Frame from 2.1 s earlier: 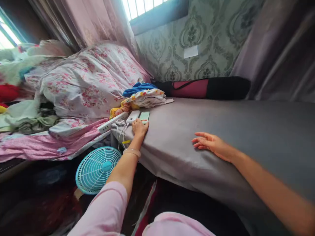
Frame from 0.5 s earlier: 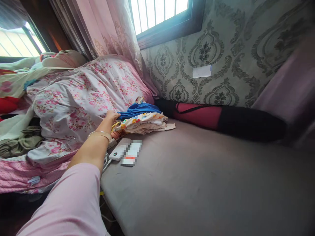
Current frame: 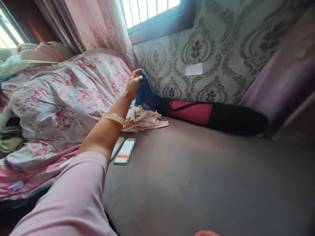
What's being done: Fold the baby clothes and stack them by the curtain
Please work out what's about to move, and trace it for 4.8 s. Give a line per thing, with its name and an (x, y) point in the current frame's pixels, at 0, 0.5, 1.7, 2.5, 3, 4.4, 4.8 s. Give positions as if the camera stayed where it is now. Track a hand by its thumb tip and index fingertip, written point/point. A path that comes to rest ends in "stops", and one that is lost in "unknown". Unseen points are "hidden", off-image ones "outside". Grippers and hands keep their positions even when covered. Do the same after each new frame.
blue Pepsi T-shirt: (145, 95) (183, 110) (206, 161) (199, 168) (202, 171) (205, 178) (207, 179)
left hand: (142, 78)/(142, 70) (174, 72)/(179, 53) (192, 140)/(184, 128) (202, 150)/(196, 136) (206, 153)/(200, 140) (184, 155)/(186, 152) (188, 157)/(188, 155)

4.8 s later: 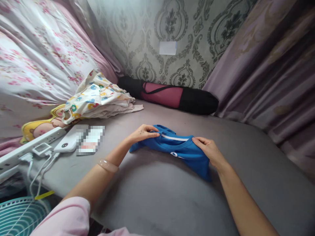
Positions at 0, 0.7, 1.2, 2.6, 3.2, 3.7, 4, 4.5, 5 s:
blue Pepsi T-shirt: (175, 149) (203, 115) (222, 138) (215, 110) (209, 107) (217, 103) (225, 113) (199, 168) (174, 178)
left hand: (160, 134)/(160, 133) (202, 51)/(193, 56) (205, 66)/(192, 73) (203, 51)/(194, 55) (194, 53)/(191, 60) (196, 40)/(196, 39) (197, 7)/(193, 6) (180, 85)/(175, 87) (167, 127)/(165, 128)
right hand: (192, 138)/(189, 139) (285, 72)/(272, 73) (307, 80)/(283, 90) (278, 62)/(258, 69) (268, 60)/(253, 71) outside/(302, 39) unknown

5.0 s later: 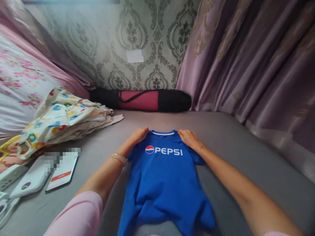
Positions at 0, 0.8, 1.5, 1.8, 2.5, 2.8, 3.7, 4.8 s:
blue Pepsi T-shirt: (165, 180) (166, 168) (164, 167) (164, 167) (167, 170) stops
left hand: (149, 131)/(148, 133) (153, 125)/(151, 126) (141, 130)/(137, 132) (139, 126)/(138, 127) (177, 126)/(173, 129) (177, 127)/(176, 128) (176, 127)/(175, 125) (177, 128)/(178, 127)
right hand: (179, 133)/(177, 134) (179, 127)/(178, 127) (191, 135)/(193, 135) (194, 131)/(195, 131) (197, 132)/(199, 132) (197, 133)/(197, 134) (204, 137)/(204, 138) (199, 138)/(200, 133)

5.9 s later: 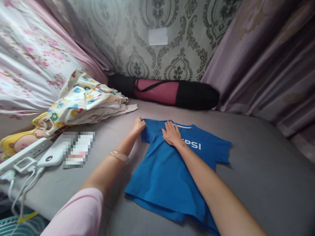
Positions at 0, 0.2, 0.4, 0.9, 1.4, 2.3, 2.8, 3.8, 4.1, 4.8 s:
blue Pepsi T-shirt: (173, 167) (173, 167) (173, 166) (175, 166) (176, 168) (176, 168) (175, 171) (177, 175) stops
left hand: (144, 121)/(144, 121) (144, 122)/(145, 120) (149, 124)/(149, 121) (133, 161)/(131, 157) (135, 191)/(135, 174) (133, 189)/(137, 172) (124, 194)/(130, 184) (166, 159)/(167, 146) (152, 173)/(157, 153) (141, 185)/(145, 177)
right hand: (163, 129)/(166, 123) (163, 129)/(166, 123) (162, 129)/(165, 123) (213, 160)/(206, 157) (225, 230)/(217, 201) (235, 229)/(223, 203) outside/(218, 228) (188, 159)/(189, 146) (198, 189)/(193, 168) (211, 233)/(201, 227)

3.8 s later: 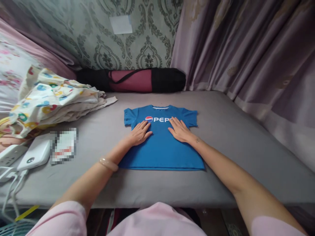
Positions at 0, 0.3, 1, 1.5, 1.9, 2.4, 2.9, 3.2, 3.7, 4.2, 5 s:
left hand: (152, 132)/(151, 123) (142, 144)/(143, 130) (134, 150)/(136, 147) (133, 162)/(140, 148) (151, 141)/(156, 137) (169, 126)/(168, 118) (178, 120)/(184, 118) (191, 117)/(186, 118) (201, 116)/(195, 112) (190, 106)/(190, 108) (168, 109)/(165, 107)
right hand: (169, 128)/(169, 119) (178, 144)/(173, 132) (186, 159)/(181, 161) (174, 178)/(160, 166) (172, 138)/(168, 131) (182, 112)/(183, 109) (183, 136)/(182, 127) (189, 157)/(185, 144) (204, 165)/(200, 159) (201, 157)/(201, 163) (189, 165)/(179, 159)

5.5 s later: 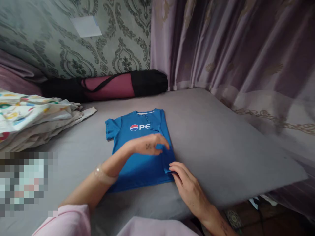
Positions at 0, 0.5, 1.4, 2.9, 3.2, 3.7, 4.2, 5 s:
left hand: (160, 151)/(170, 151) (164, 172)/(167, 174) (168, 201)/(176, 184) (168, 184)/(172, 169) (166, 184)/(171, 168) (166, 186)/(170, 169) (134, 171)/(136, 159) (107, 174)/(103, 182)
right hand: (177, 174)/(169, 170) (177, 176)/(170, 175) (159, 144)/(156, 132) (154, 112)/(158, 108) (153, 112)/(155, 107) (146, 124)/(146, 116) (154, 146)/(151, 133) (130, 168)/(125, 171)

